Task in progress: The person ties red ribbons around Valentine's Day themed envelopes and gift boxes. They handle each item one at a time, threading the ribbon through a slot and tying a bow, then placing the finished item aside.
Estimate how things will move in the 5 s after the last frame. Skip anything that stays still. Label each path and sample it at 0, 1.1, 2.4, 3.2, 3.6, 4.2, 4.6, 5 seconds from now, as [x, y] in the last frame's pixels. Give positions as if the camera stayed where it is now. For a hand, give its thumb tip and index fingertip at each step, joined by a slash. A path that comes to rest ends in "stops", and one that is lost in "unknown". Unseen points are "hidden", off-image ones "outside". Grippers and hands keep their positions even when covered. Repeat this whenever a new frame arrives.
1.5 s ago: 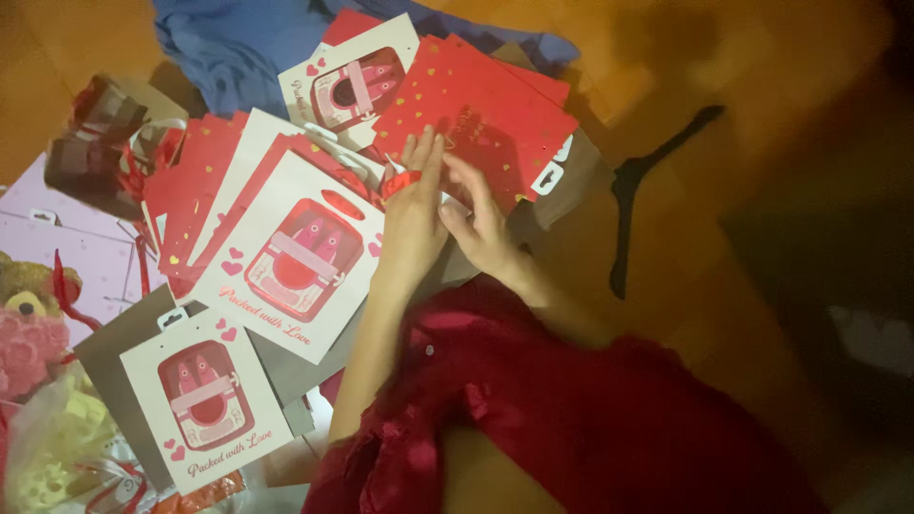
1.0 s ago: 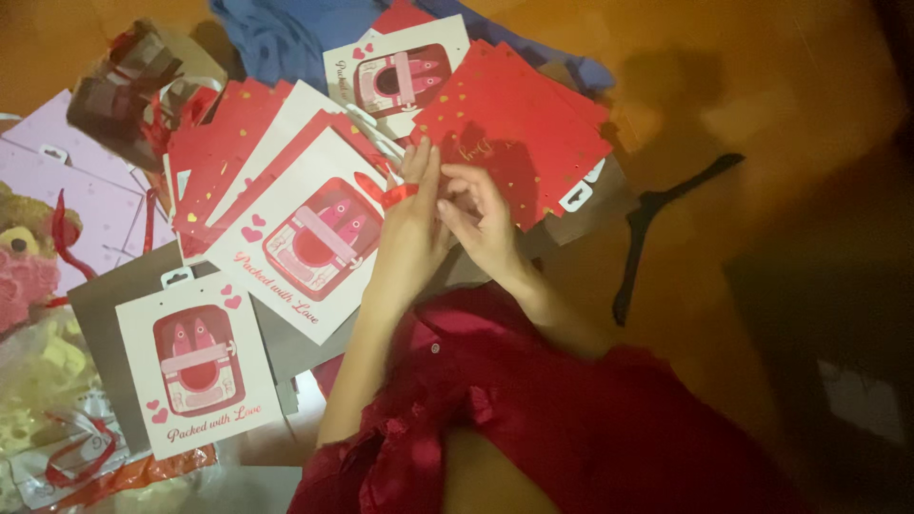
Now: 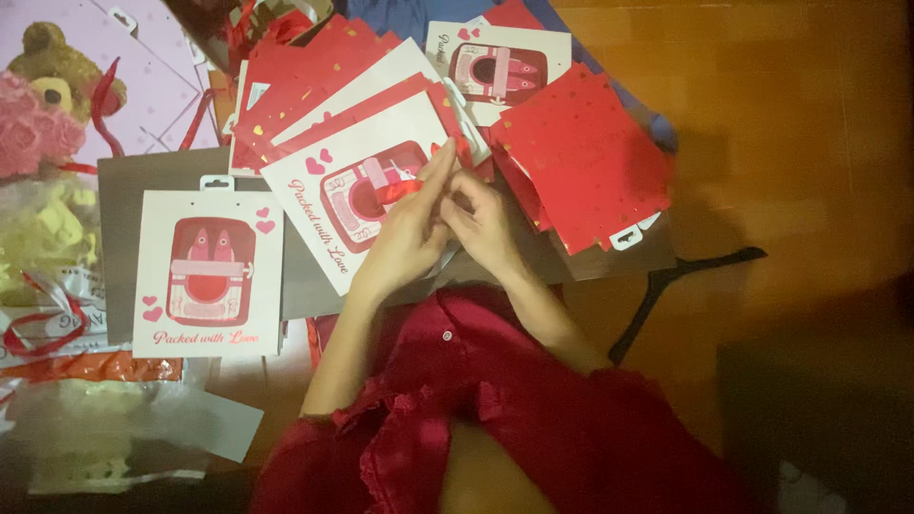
white 'Packed with Love' gift bag: [360, 193] [360, 193] [360, 193] [360, 193] [360, 193] [360, 193] [2, 270] outside
red and white ribbon: [403, 190] [307, 252] [89, 265] hidden hidden hidden hidden hidden
red ribbon handle: [436, 151] [436, 151] [436, 151] [436, 151] [436, 151] [436, 151] [65, 244] [45, 244]
left hand: [438, 230]/[445, 143] [286, 259]/[292, 245] [25, 245]/[62, 229] outside outside [7, 251]/outside [70, 245]/[51, 239] [49, 254]/[48, 254]
right hand: [440, 201]/[438, 187] [320, 250]/[331, 260] [122, 292]/[138, 293] unknown

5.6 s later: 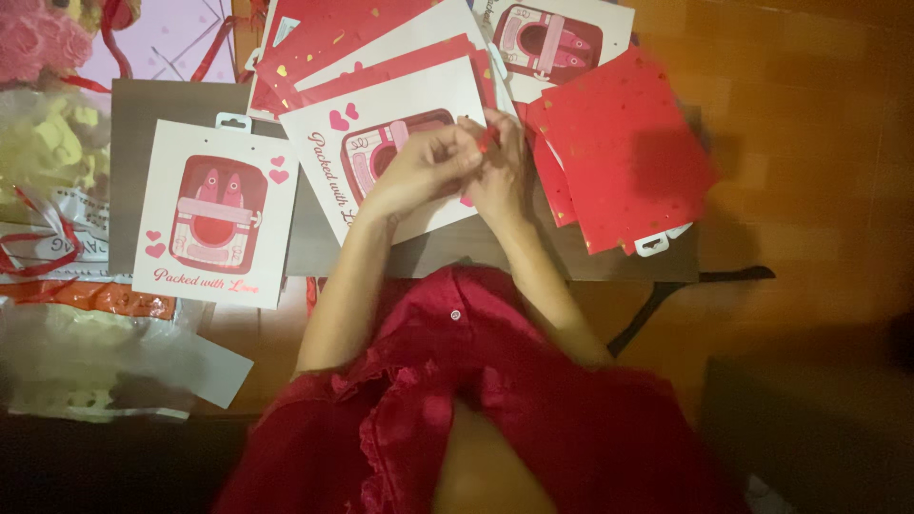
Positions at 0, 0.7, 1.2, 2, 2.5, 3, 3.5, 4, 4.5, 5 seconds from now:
red ribbon handle: [481, 146] [490, 199] [470, 191] [436, 175] [456, 197] [438, 172] [451, 192] [436, 197] [421, 196] [390, 333]
left hand: [480, 155]/[474, 165] [473, 175]/[474, 155] [466, 163]/[465, 159] [438, 149]/[432, 138] [462, 183]/[466, 161] [456, 157]/[445, 153] [463, 174]/[455, 166] [450, 177]/[449, 171] [444, 181]/[439, 169] [389, 236]/[318, 190]
right hand: [462, 151]/[466, 118] [499, 154]/[486, 115] [458, 160]/[470, 122] [472, 152]/[474, 135] [483, 166]/[491, 138] [486, 155]/[475, 146] [478, 175]/[474, 166] [482, 171]/[479, 166] [479, 165]/[473, 156] [478, 170]/[484, 151]

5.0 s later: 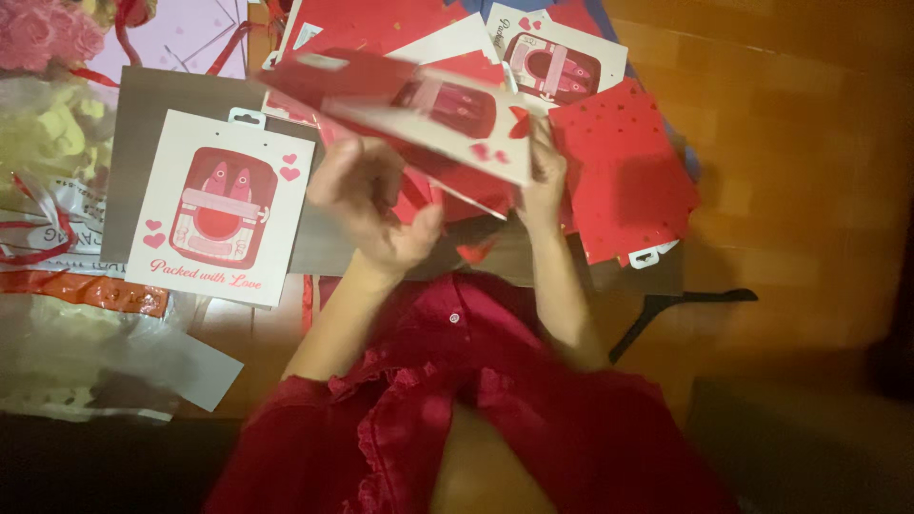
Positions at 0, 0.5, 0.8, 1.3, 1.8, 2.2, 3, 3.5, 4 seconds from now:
red ribbon handle: [518, 121] [472, 142] [469, 146] [469, 162] [433, 159] [453, 118] [472, 141] stops
left hand: [441, 186]/[384, 136] [477, 149]/[458, 127] [474, 158]/[459, 157] [476, 151]/[469, 179] [426, 109]/[412, 68] [465, 139]/[448, 94] [481, 147]/[473, 135] stops
right hand: [501, 154]/[508, 136] [491, 159]/[484, 152] [479, 165]/[494, 127] [452, 183]/[473, 130] [457, 179]/[474, 126] [463, 177]/[484, 125] [498, 157]/[513, 135] [494, 154]/[500, 132] [489, 155]/[493, 144]

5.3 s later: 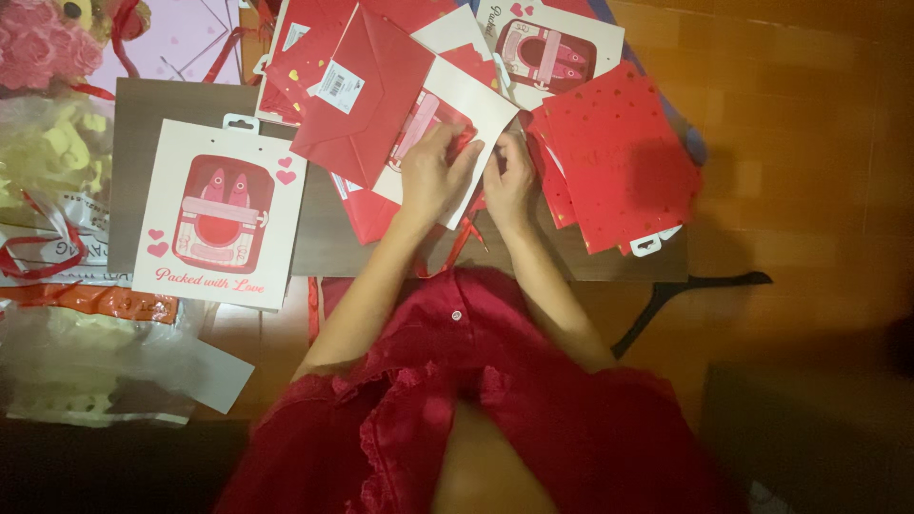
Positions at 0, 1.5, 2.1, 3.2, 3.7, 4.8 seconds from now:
white 'Packed with Love' gift bag: [404, 117] [390, 105] [397, 103] [407, 105] stops
left hand: [478, 145]/[465, 135] [469, 145]/[456, 135] [473, 150]/[466, 130] [472, 157]/[456, 146] [473, 157]/[454, 155] [477, 156]/[468, 149]

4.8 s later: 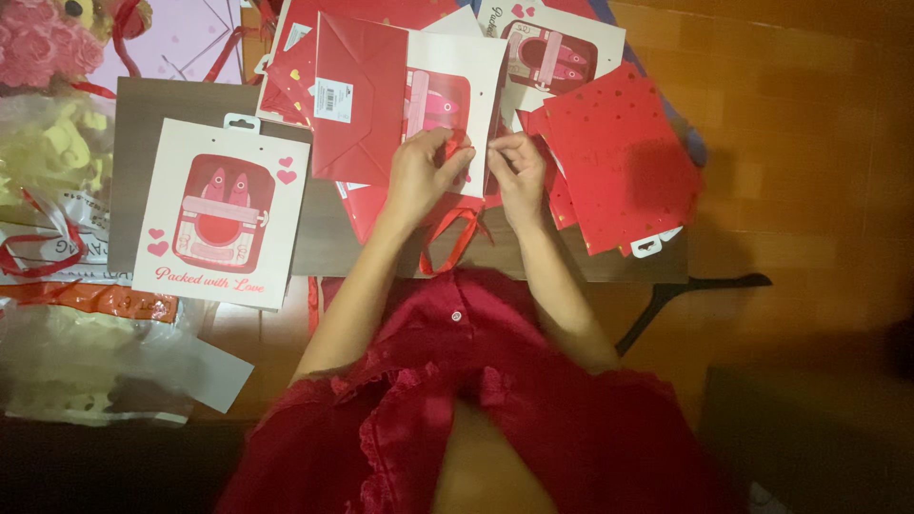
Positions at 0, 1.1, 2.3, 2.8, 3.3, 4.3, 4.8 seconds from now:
white 'Packed with Love' gift bag: [407, 107] [405, 107] [408, 107] [417, 101] [442, 70] [433, 93] [381, 71]
red ribbon handle: [454, 146] [455, 144] [455, 146] [433, 130] [410, 141] [374, 113] [438, 124]
left hand: [471, 154]/[462, 148] [466, 155]/[460, 143] [469, 153]/[463, 144] [441, 132]/[450, 135] [418, 148]/[424, 158] [397, 120]/[407, 117] [445, 134]/[428, 136]
right hand: [489, 149]/[491, 142] [486, 153]/[486, 147] [489, 151]/[487, 145] [493, 142]/[487, 139] [529, 132]/[525, 128] [530, 124]/[529, 112] [484, 54]/[479, 55]

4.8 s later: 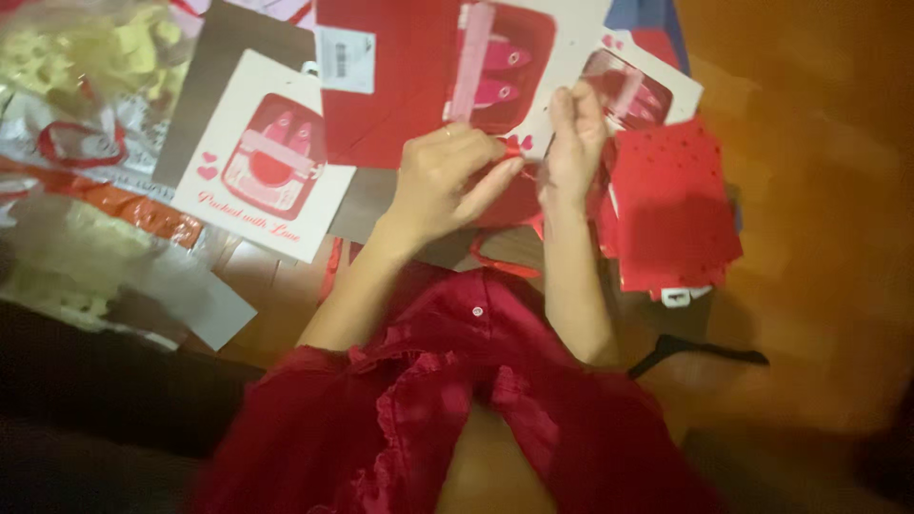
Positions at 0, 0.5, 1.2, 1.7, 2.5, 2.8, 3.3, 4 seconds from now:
white 'Packed with Love' gift bag: [450, 74] [320, 91] [257, 133] stops
red ribbon handle: [511, 150] [333, 79] [319, 42] [403, 60] [488, 81] [505, 88] [507, 125] [454, 38]
left hand: [515, 161]/[498, 158] [343, 84]/[340, 85] [310, 50]/[310, 40] [402, 67]/[400, 63] [479, 65]/[485, 75] [475, 37]/[485, 71] [477, 109]/[473, 127] [449, 78]/[443, 32]
right hand: [562, 93]/[557, 92] [413, 54]/[402, 51] [346, 26]/[327, 31] [419, 67]/[407, 47] [514, 77]/[509, 64] [568, 84]/[563, 76] [580, 77]/[569, 66] outside

